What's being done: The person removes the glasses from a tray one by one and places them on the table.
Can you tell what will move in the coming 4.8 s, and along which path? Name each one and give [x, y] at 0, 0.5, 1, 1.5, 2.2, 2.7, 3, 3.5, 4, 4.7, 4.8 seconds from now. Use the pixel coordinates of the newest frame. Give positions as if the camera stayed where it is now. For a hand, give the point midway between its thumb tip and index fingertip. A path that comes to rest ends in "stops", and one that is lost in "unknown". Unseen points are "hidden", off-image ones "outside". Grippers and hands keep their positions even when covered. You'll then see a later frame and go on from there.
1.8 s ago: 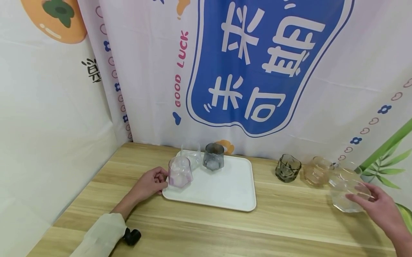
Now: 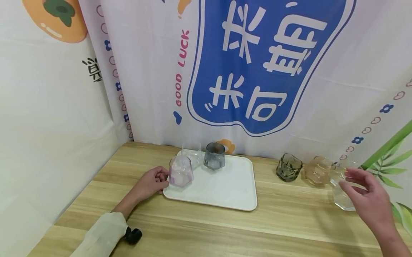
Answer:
right hand: [335, 175] [290, 177] [244, 176] [209, 174] [181, 169] [178, 166] [177, 165] [176, 165] [175, 167] [177, 170] [177, 171]

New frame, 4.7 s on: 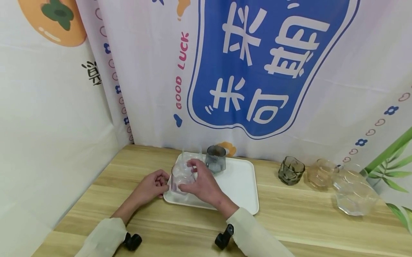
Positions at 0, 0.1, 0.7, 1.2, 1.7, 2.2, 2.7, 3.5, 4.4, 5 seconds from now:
pink faceted glass: [183, 178] [184, 177] [197, 177] [220, 180] [242, 182] [266, 187] [287, 186] [308, 189] [318, 191] [320, 192]
right hand: [177, 174] [178, 174] [193, 173] [216, 175] [238, 178] [262, 184] [283, 182] [306, 183] [314, 184] [317, 185]

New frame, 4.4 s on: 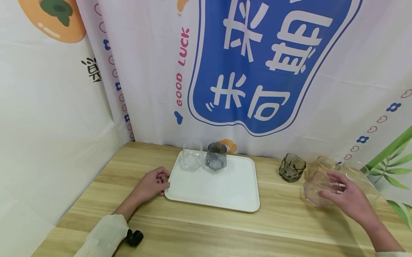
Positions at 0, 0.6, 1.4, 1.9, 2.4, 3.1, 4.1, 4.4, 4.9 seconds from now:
right hand: [315, 182] [318, 182] [319, 178] [307, 176] [282, 176] [252, 173] [223, 161] [218, 157] [211, 151]

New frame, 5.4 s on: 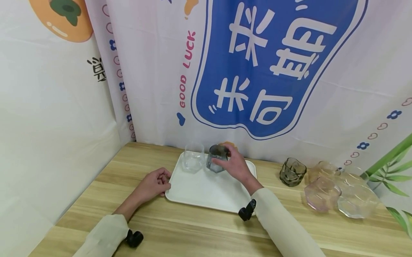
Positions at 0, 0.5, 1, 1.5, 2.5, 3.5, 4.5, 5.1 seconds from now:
smoky gray faceted glass: [217, 158] [218, 159] [218, 159] [223, 159] [242, 169] [269, 179] [287, 187] [290, 188]
right hand: [211, 152] [212, 152] [212, 152] [218, 152] [236, 162] [263, 171] [280, 180] [284, 180]

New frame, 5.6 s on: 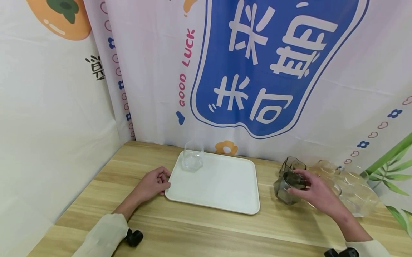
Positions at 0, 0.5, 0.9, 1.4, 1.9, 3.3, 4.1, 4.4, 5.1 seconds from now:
right hand: [284, 179] [284, 172] [271, 169] [243, 168] [221, 166] [193, 150] [187, 147] [186, 147] [190, 147]

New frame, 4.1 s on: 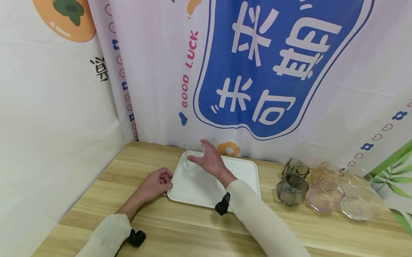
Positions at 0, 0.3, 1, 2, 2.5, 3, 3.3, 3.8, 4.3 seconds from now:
clear faceted glass: [195, 157] [195, 157] [198, 156] [241, 157] [258, 162] [269, 167] [271, 169] [272, 170] hidden
right hand: [189, 148] [189, 148] [192, 148] [236, 149] [253, 151] [263, 157] [265, 158] [265, 159] unknown

